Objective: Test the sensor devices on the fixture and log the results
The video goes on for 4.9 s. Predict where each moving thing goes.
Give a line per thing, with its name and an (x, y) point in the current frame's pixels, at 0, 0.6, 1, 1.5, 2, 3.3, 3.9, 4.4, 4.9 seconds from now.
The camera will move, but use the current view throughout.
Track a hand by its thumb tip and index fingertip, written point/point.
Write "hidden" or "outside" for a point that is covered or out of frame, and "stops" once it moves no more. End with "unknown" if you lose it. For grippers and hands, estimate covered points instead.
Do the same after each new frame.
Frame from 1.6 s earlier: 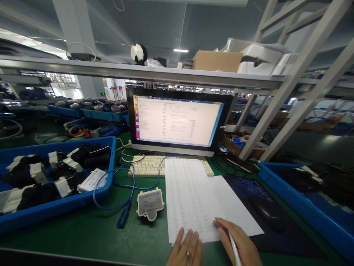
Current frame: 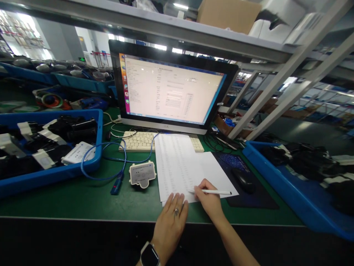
white pen: (213, 192) (209, 193) (210, 193) (210, 194) (213, 193) hidden hidden (222, 194) (215, 189)

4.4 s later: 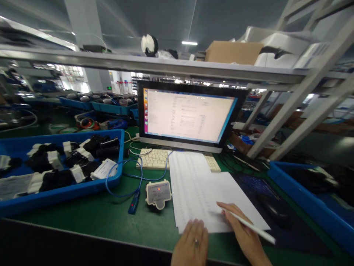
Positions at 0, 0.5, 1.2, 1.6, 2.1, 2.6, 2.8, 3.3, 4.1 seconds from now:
white pen: (248, 225) (239, 218) (238, 219) (238, 219) (239, 219) (239, 219) (239, 218) (239, 218) (254, 218)
left hand: (201, 239)/(206, 230) (196, 246)/(207, 229) stops
right hand: (225, 210)/(218, 206) (221, 211)/(228, 221) (220, 213)/(227, 223) (220, 213)/(227, 222) (222, 212)/(229, 222) (222, 212)/(229, 222) (222, 212)/(230, 222) (222, 212)/(228, 222) (243, 203)/(240, 199)

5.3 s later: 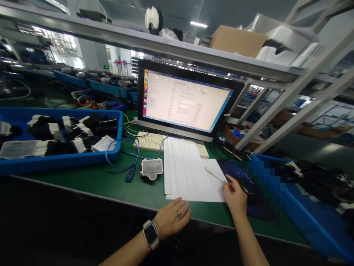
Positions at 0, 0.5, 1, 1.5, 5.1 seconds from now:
left hand: (186, 215)/(191, 212) (187, 219)/(190, 213) (185, 221)/(194, 214) (184, 222)/(194, 213) unknown
right hand: (226, 182)/(227, 176) (223, 183)/(223, 178) (219, 185)/(220, 179) (219, 185)/(219, 178) (294, 159)/(290, 163)

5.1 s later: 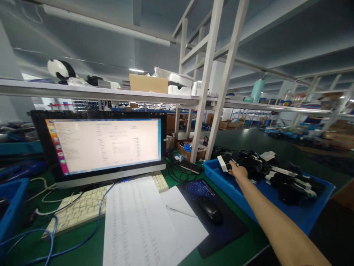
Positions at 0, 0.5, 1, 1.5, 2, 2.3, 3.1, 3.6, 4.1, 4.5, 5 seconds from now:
white sensor device with clear lid: (225, 163) (114, 228) outside outside outside stops
right hand: (227, 159)/(227, 163) (128, 202)/(131, 216) (86, 231)/(91, 227) (162, 200)/(158, 199) (182, 192)/(176, 196) (180, 193)/(175, 197) stops

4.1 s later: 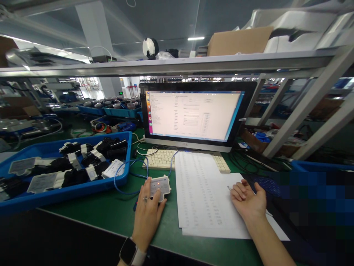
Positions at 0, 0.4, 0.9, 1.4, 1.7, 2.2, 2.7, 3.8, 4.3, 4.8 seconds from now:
blue test probe with cable: hidden hidden hidden hidden hidden hidden hidden (141, 194) (149, 178) (150, 179)
left hand: (162, 199)/(161, 192) (162, 199)/(161, 192) (162, 198)/(161, 191) (162, 199)/(161, 191) (162, 198)/(161, 192) (162, 198)/(161, 191) (162, 199)/(160, 191) (141, 201)/(139, 201) (150, 184)/(150, 175) (151, 186)/(152, 178)

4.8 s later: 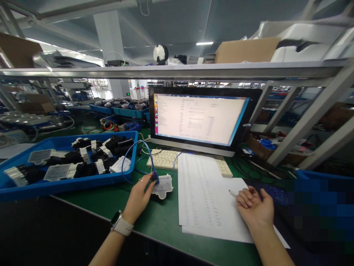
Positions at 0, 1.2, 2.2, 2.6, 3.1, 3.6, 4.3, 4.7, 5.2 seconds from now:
white pen: (233, 194) (233, 194) (233, 194) (233, 194) (233, 194) (233, 194) (252, 211) hidden (211, 208)
blue test probe with cable: (154, 176) (154, 180) (155, 181) (155, 181) (155, 182) (144, 177) (140, 194) stops
left hand: (154, 182)/(155, 175) (155, 189)/(156, 176) (155, 188)/(156, 177) (155, 189)/(156, 177) (155, 189)/(156, 177) (145, 184)/(143, 171) (180, 238)/(189, 226) (203, 255)/(211, 231) (199, 246)/(212, 232)
right hand: (259, 188)/(253, 191) (287, 223)/(282, 207) (288, 223)/(282, 207) (287, 222)/(281, 208) (287, 222)/(281, 207) (289, 222)/(290, 204) (261, 213)/(247, 203) (258, 206)/(262, 211) (219, 216)/(224, 224)

